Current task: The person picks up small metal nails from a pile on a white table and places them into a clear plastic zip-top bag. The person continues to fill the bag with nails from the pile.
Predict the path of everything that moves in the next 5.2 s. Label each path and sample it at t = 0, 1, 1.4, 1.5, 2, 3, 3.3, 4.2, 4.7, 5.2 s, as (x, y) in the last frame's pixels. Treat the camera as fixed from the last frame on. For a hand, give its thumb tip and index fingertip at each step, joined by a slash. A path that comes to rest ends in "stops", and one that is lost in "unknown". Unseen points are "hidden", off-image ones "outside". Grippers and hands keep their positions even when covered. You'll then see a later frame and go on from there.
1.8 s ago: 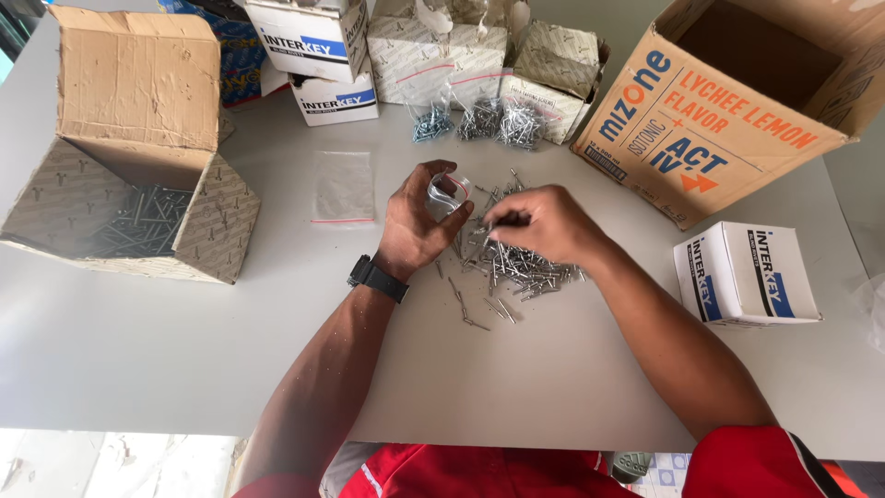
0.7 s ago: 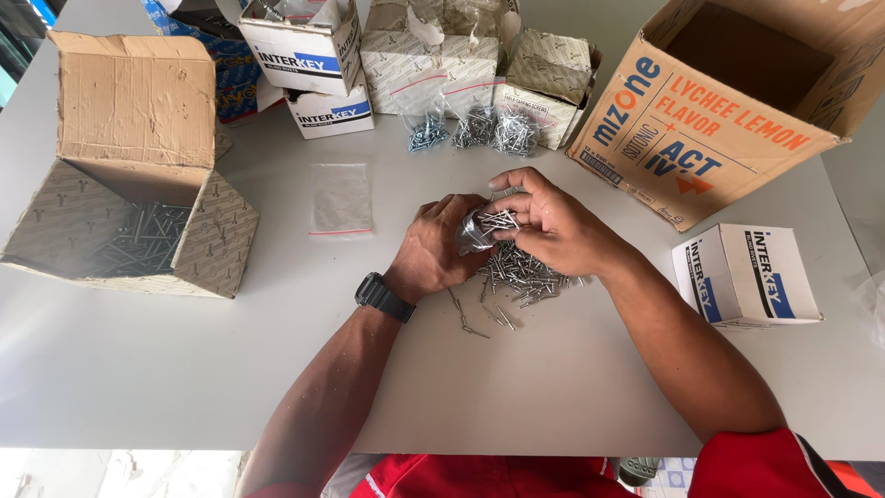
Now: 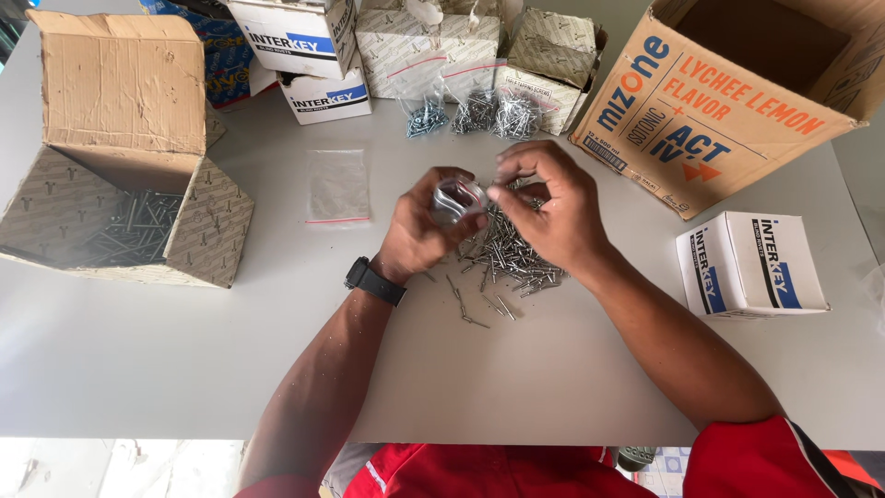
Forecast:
clear plastic zip-top bag: (454, 201) (441, 191) (446, 194) (450, 197) (472, 209) (474, 212) stops
bunch of small metal nails: hidden hidden (520, 222) (528, 208) (517, 198) (508, 198) (508, 207) (506, 204) (525, 187) (494, 204)
left hand: (486, 224)/(472, 186) (473, 205)/(452, 175) (474, 205)/(454, 174) (477, 212)/(457, 181) (491, 227)/(477, 184) (493, 231)/(478, 183) (497, 235)/(481, 191) stops
right hand: (503, 190)/(505, 169) (500, 271)/(494, 229) (516, 234)/(510, 224) (526, 220)/(524, 213) (531, 195)/(516, 179) (520, 192)/(504, 183) (506, 207)/(485, 192) (491, 196)/(487, 195) (533, 202)/(509, 171) (500, 200)/(492, 183)

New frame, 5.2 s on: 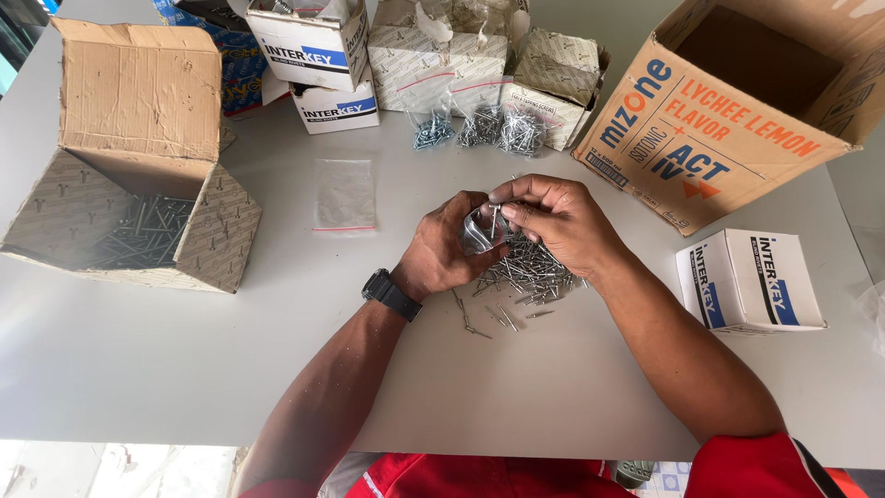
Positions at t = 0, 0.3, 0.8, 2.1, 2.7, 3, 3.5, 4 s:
clear plastic zip-top bag: (484, 230) (483, 229) (482, 228) (482, 234) (483, 234) (484, 231) (445, 202) (452, 206)
bunch of small metal nails: (499, 217) (495, 206) (523, 209) (498, 221) (502, 212) hidden hidden hidden
left hand: (505, 251)/(490, 210) (506, 251)/(491, 209) (506, 251)/(494, 209) (506, 255)/(495, 210) (508, 257)/(492, 214) (507, 255)/(489, 216) (476, 216)/(456, 190) (484, 222)/(464, 190)
right hand: (506, 213)/(498, 196) (501, 206)/(495, 194) (533, 219)/(505, 193) (495, 226)/(491, 211) (508, 214)/(496, 194) (504, 205)/(498, 195) (496, 260)/(493, 223) (508, 232)/(504, 223)

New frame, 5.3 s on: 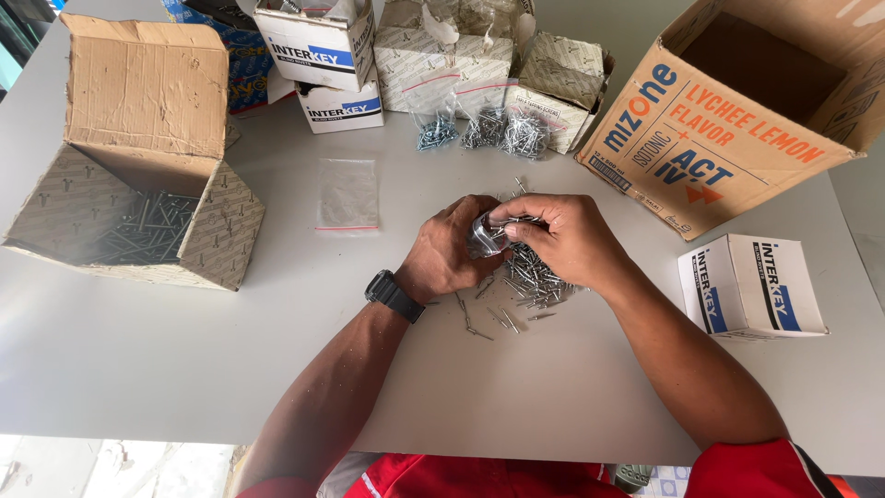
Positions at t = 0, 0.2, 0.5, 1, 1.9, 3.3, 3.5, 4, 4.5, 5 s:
clear plastic zip-top bag: (485, 237) (486, 236) (484, 233) (481, 235) (478, 231) (453, 202) (454, 203) (470, 215) (484, 227) (482, 231)
bunch of small metal nails: hidden hidden hidden hidden hidden (475, 276) (473, 272) (508, 217) (500, 217) (491, 224)
left hand: (509, 253)/(501, 206) (509, 254)/(501, 208) (509, 254)/(499, 208) (509, 256)/(499, 211) (506, 254)/(493, 212) (484, 221)/(465, 181) (487, 224)/(472, 182) (493, 234)/(488, 195) (507, 254)/(501, 211) (503, 256)/(497, 215)
right hand: (511, 228)/(497, 217) (510, 222)/(496, 209) (506, 219)/(494, 201) (519, 233)/(493, 194) (506, 224)/(484, 196) (485, 278)/(475, 276) (481, 274)/(475, 273) (515, 226)/(516, 210) (506, 223)/(509, 205) (501, 230)/(499, 215)

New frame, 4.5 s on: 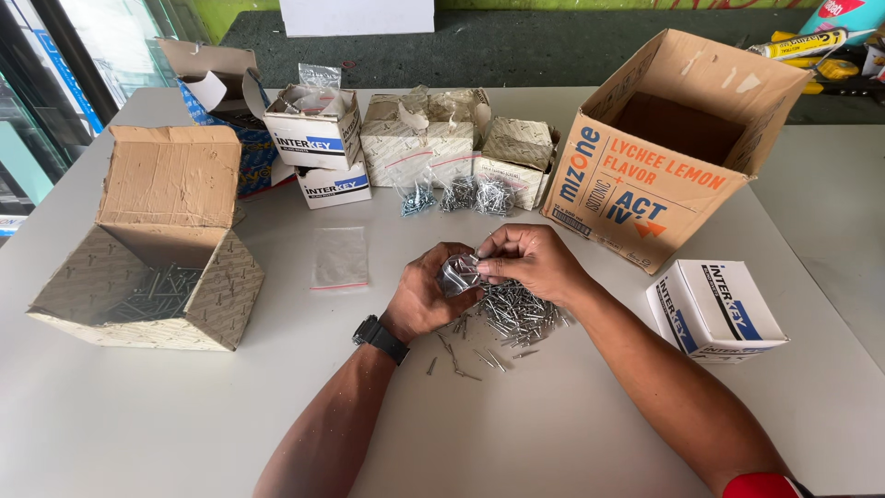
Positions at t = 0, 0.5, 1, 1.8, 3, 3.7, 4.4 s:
clear plastic zip-top bag: (460, 274) (459, 278) (452, 270) (467, 280) (495, 300) stops
left hand: (483, 296)/(475, 259) (480, 299)/(471, 262) (477, 286)/(465, 255) (490, 296)/(477, 255) (515, 318)/(510, 276) stops
right hand: (480, 270)/(482, 254) (476, 275)/(472, 262) (529, 327)/(524, 273) (528, 302)/(525, 295) (528, 297)/(527, 281) (532, 303)/(519, 291) (516, 305)/(526, 291)

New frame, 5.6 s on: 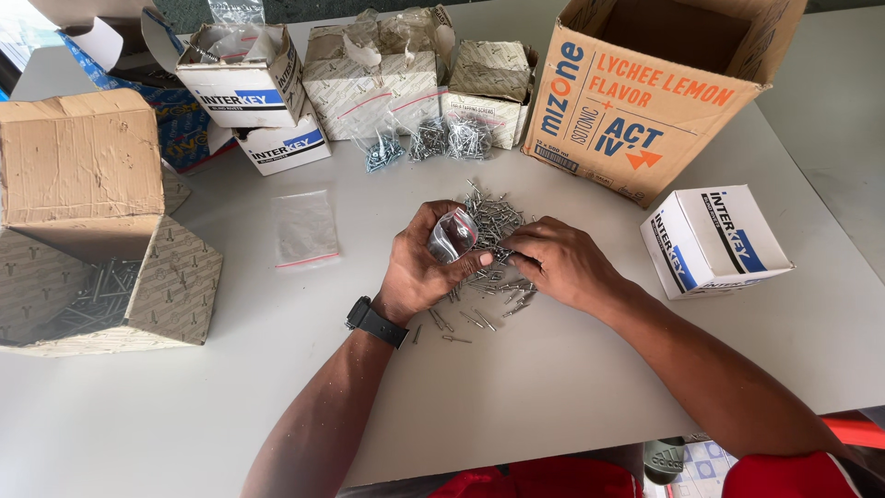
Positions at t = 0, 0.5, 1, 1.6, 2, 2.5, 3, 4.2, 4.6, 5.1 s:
clear plastic zip-top bag: (452, 237) (455, 236) (466, 242) (451, 238) (453, 244) (456, 244) (454, 243) (438, 232) (417, 220) (431, 226)
bunch of small metal nails: (503, 253) (527, 232) (512, 235) (479, 211) (471, 220) (467, 226) (463, 233) hidden hidden hidden
bunch of small metal nails: hidden hidden hidden hidden hidden hidden hidden hidden (484, 238) (512, 211)
left hand: (493, 257)/(464, 214) (493, 251)/(457, 207) (498, 259)/(467, 201) (494, 255)/(455, 208) (496, 256)/(455, 213) (496, 258)/(459, 218) (495, 255)/(458, 219) (479, 248)/(447, 213) (457, 223)/(411, 194) (469, 235)/(431, 196)
right hand: (509, 259)/(504, 249) (534, 226)/(532, 213) (522, 244)/(513, 218) (490, 223)/(475, 200) (475, 231)/(453, 214) (471, 232)/(458, 217) (467, 234)/(449, 219) (477, 213)/(467, 194) (490, 256)/(478, 233) (520, 212)/(509, 208)

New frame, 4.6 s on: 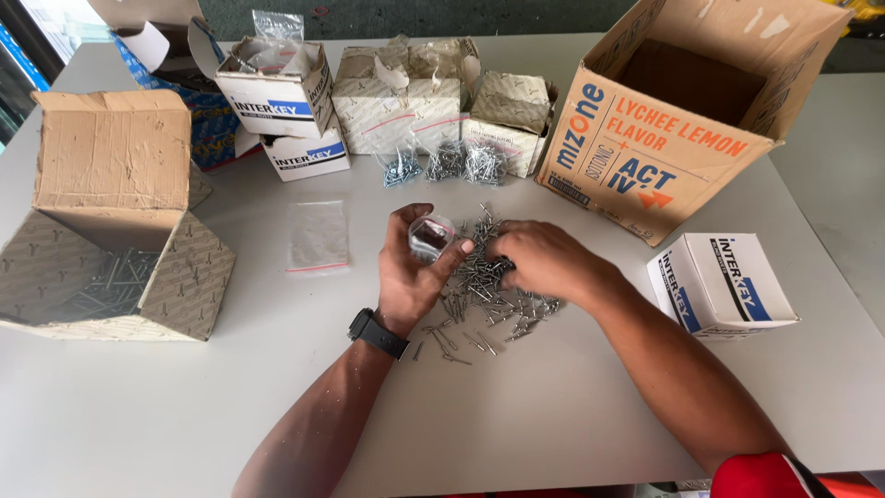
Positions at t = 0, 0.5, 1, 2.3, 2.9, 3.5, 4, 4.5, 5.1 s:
clear plastic zip-top bag: (431, 238) (445, 245) (466, 262) (462, 254) (460, 255) (447, 246) (449, 247) (450, 248) (459, 257)
bunch of small metal nails: (495, 261) (525, 238) (473, 245) (477, 231) (466, 238) hidden hidden hidden hidden
bunch of small metal nails: hidden hidden hidden hidden hidden hidden (513, 242) (525, 232) (482, 238)
left hand: (471, 245)/(428, 213) (481, 258)/(448, 216) (495, 279)/(472, 233) (492, 273)/(466, 225) (492, 272)/(465, 222) (485, 262)/(457, 221) (484, 260)/(455, 219) (483, 262)/(457, 221) (493, 275)/(466, 223)
right hand: (499, 280)/(490, 256) (533, 240)/(523, 234) (480, 244)/(478, 234) (494, 238)/(487, 227) (478, 238)/(469, 228) (508, 265)/(507, 234) (514, 252)/(509, 246) (526, 240)/(520, 227) (490, 238)/(484, 218)

